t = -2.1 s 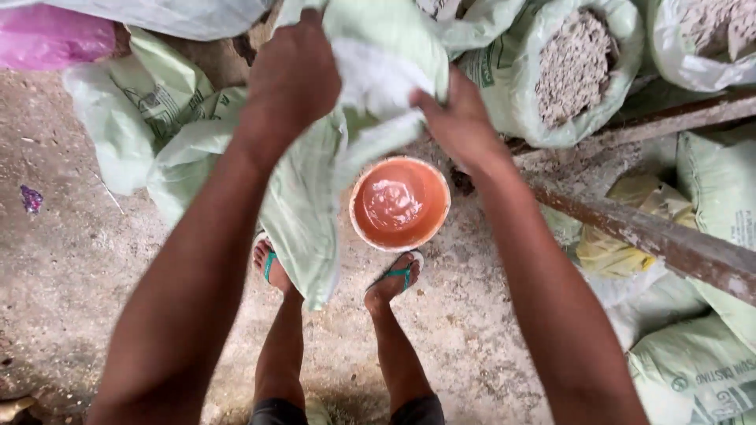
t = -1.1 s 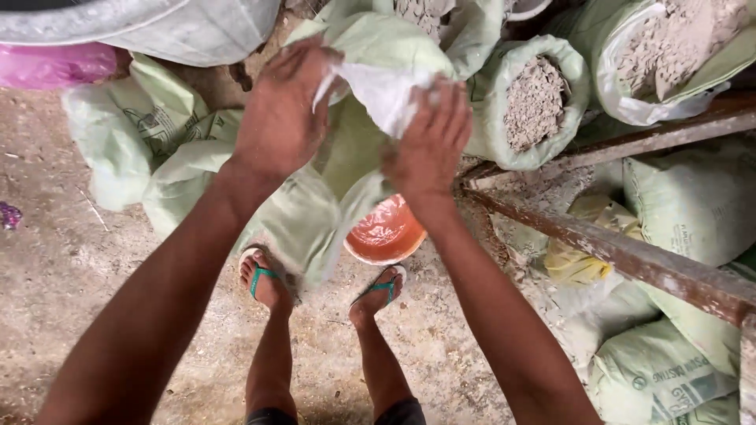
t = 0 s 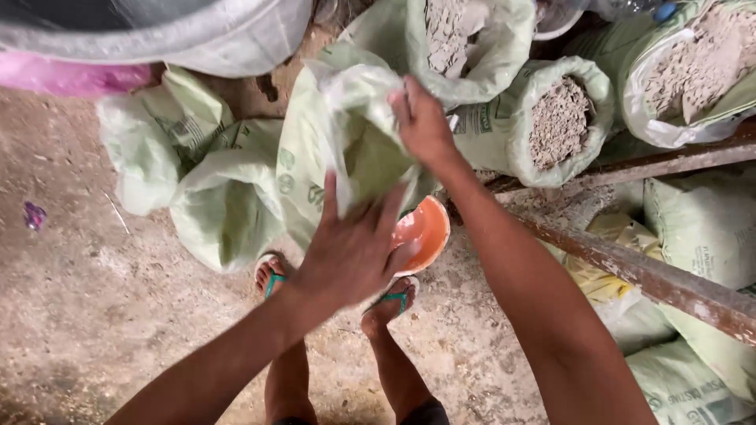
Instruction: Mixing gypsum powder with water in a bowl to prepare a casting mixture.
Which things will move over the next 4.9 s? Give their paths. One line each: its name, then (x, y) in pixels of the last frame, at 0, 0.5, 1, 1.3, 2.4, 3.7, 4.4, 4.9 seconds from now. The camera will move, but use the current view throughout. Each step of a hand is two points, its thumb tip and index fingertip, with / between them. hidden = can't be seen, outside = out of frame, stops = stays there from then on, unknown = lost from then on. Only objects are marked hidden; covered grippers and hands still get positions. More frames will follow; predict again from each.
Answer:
pale green sack of gypsum powder: (348, 148) (331, 172) (333, 149) (331, 147) (350, 151) (362, 169) (354, 191) (354, 221)
left hand: (417, 241)/(405, 174) (273, 293)/(287, 284) (260, 229)/(266, 220) (300, 221)/(270, 221) (293, 234)/(311, 231) (312, 179)/(316, 205) (306, 185)/(303, 212) (316, 206)/(298, 192)
right hand: (395, 94)/(401, 107) (397, 89)/(401, 49) (384, 55)/(389, 28) (368, 120)/(426, 96) (389, 17)/(405, 35) (353, 179)/(357, 165) (342, 174)/(334, 158) (370, 144)/(345, 138)

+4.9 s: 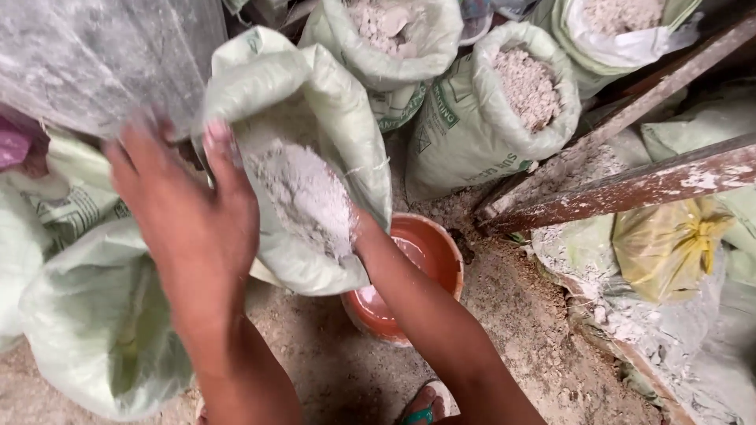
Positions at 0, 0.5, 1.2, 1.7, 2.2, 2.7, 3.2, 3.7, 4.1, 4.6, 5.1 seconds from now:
pale green sack of gypsum powder: (301, 165) (304, 187) (297, 182) (290, 175) (298, 172) (288, 170) (307, 175) (307, 179) (308, 180) (306, 175) (278, 156)
left hand: (215, 124)/(180, 118) (276, 128)/(249, 88) (229, 145)/(211, 112) (234, 140)/(223, 119) (240, 133)/(236, 109) (241, 129)/(233, 108) (246, 123)/(233, 99) (251, 126)/(234, 101) (254, 128)/(238, 104) (255, 144)/(242, 116) (179, 144)/(199, 133)
right hand: (323, 162)/(290, 164) (376, 204)/(390, 220) (411, 259)/(407, 240) (260, 167)/(267, 147) (297, 217)/(281, 213) (331, 226)/(322, 215) (403, 246)/(392, 242) (420, 247)/(407, 250) (410, 266)/(410, 255) (407, 221)/(394, 201) (340, 127)/(347, 124)

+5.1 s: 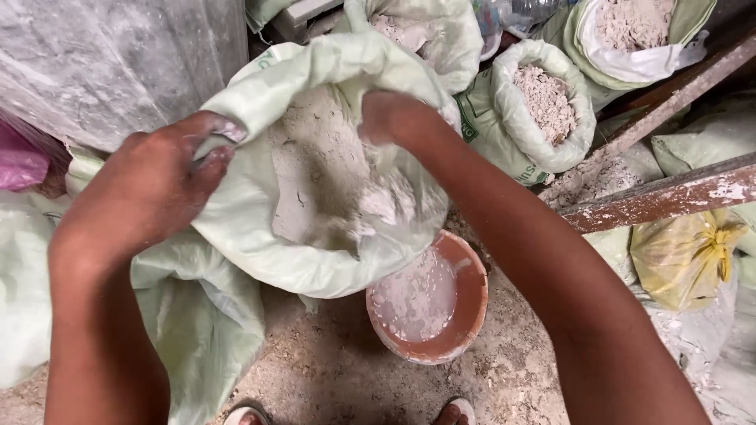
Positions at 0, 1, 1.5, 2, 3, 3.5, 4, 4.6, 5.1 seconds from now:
pale green sack of gypsum powder: (321, 171) (339, 179) (344, 185) (348, 174) (327, 187) (335, 186) (317, 183) (326, 177) (338, 182)
left hand: (228, 161)/(244, 149) (279, 171)/(282, 153) (301, 165)/(291, 135) (397, 231)/(400, 185) (351, 318)/(332, 267) (359, 314)/(330, 268) (351, 316)/(325, 269) (358, 293)/(324, 255) (352, 304)/(333, 276)
right hand: (367, 141)/(373, 138) (319, 191)/(306, 204) (404, 219)/(407, 228) (426, 266)/(408, 272) (298, 207)/(316, 217) (297, 228)/(290, 235) (405, 193)/(411, 205) (437, 239)/(398, 273) (337, 220)/(337, 215)

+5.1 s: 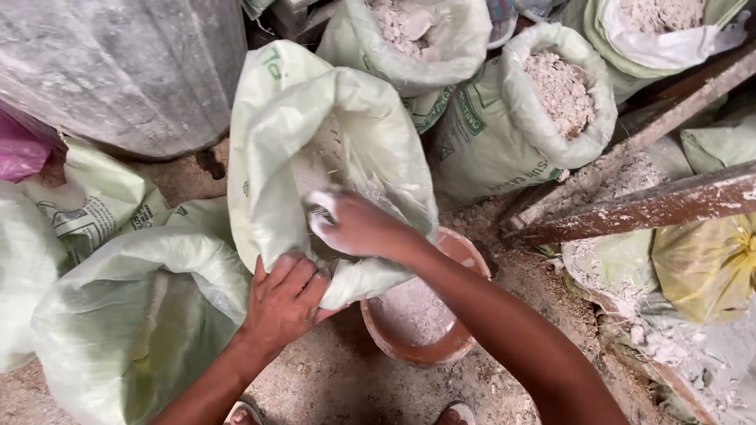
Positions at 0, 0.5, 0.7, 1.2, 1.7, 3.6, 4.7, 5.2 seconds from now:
right hand: (326, 218)/(327, 212) (299, 241)/(303, 243) (282, 240)/(292, 278) (411, 241)/(429, 256) (442, 264)/(436, 270) (464, 233)/(429, 245) (319, 222)/(318, 225) (350, 217)/(334, 209)

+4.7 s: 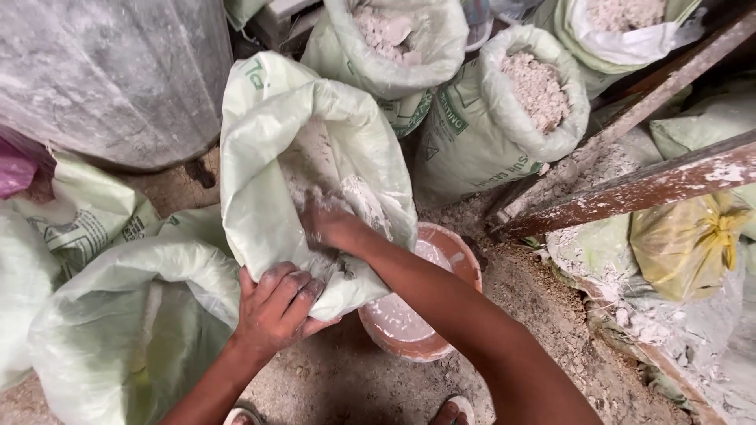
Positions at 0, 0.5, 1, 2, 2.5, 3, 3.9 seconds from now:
pale green sack of gypsum powder: (317, 187) (304, 176) (306, 172) (309, 175) (302, 168) (301, 165) (270, 167)
left hand: (340, 311)/(315, 283) (328, 296)/(308, 278) (329, 286)/(306, 266) (331, 302)/(314, 281) (329, 295)/(311, 275) (320, 278)/(297, 258) (366, 332)/(363, 312)
right hand: (309, 223)/(309, 226) (339, 217)/(323, 210) (394, 235)/(381, 237) (293, 220)/(281, 202) (333, 213)/(321, 217) (444, 241)/(431, 255) (425, 293)/(429, 299)

